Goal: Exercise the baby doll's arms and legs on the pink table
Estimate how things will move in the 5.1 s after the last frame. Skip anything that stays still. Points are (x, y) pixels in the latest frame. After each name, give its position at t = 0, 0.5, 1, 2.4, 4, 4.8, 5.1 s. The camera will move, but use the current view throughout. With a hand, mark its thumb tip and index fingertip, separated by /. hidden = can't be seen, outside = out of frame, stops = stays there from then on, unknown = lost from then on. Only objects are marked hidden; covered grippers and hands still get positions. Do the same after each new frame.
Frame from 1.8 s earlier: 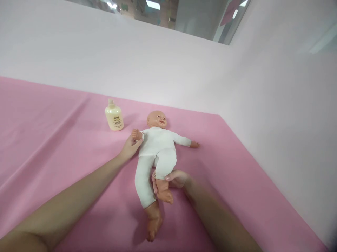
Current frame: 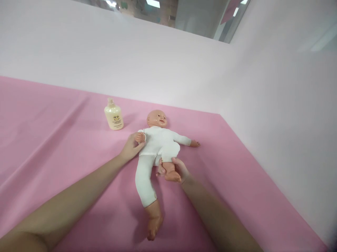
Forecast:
left hand: (145, 141)/(140, 144) (146, 139)/(140, 142) (147, 138)/(140, 142) (147, 138)/(141, 142) (142, 135)/(141, 135) (145, 138)/(141, 140) (143, 135)/(141, 135)
right hand: (172, 156)/(161, 163) (167, 168)/(155, 171) (166, 170)/(155, 174) (164, 174)/(154, 175) (176, 175)/(158, 181) (180, 160)/(166, 165) (174, 151)/(167, 159)

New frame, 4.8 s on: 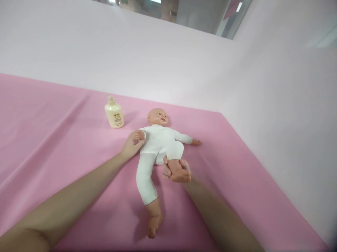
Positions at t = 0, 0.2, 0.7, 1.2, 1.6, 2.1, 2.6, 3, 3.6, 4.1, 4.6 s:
right hand: (181, 159)/(166, 163) (175, 150)/(167, 157) (173, 159)/(160, 164) (169, 188)/(155, 185) (171, 163)/(158, 166) (172, 157)/(160, 160) (169, 165)/(156, 168) (168, 166)/(157, 168) (165, 170)/(154, 171) (164, 172)/(153, 171) (162, 172)/(153, 171)

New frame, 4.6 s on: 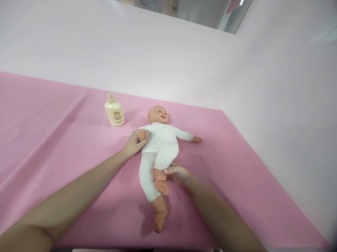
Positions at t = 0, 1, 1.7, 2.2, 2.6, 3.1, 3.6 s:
left hand: (148, 138)/(144, 140) (146, 136)/(145, 134) (137, 128)/(137, 127) (144, 134)/(142, 129) (149, 139)/(147, 132) (135, 127)/(131, 124) (126, 125)/(119, 124)
right hand: (162, 171)/(153, 169) (172, 146)/(167, 153) (167, 162)/(157, 167) (172, 175)/(160, 183) (171, 151)/(165, 158) (173, 171)/(163, 181) unknown

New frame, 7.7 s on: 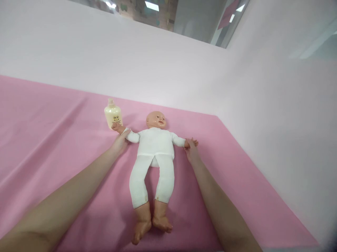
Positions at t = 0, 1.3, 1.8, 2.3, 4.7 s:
right hand: (186, 136)/(187, 140) (193, 134)/(191, 142) unknown

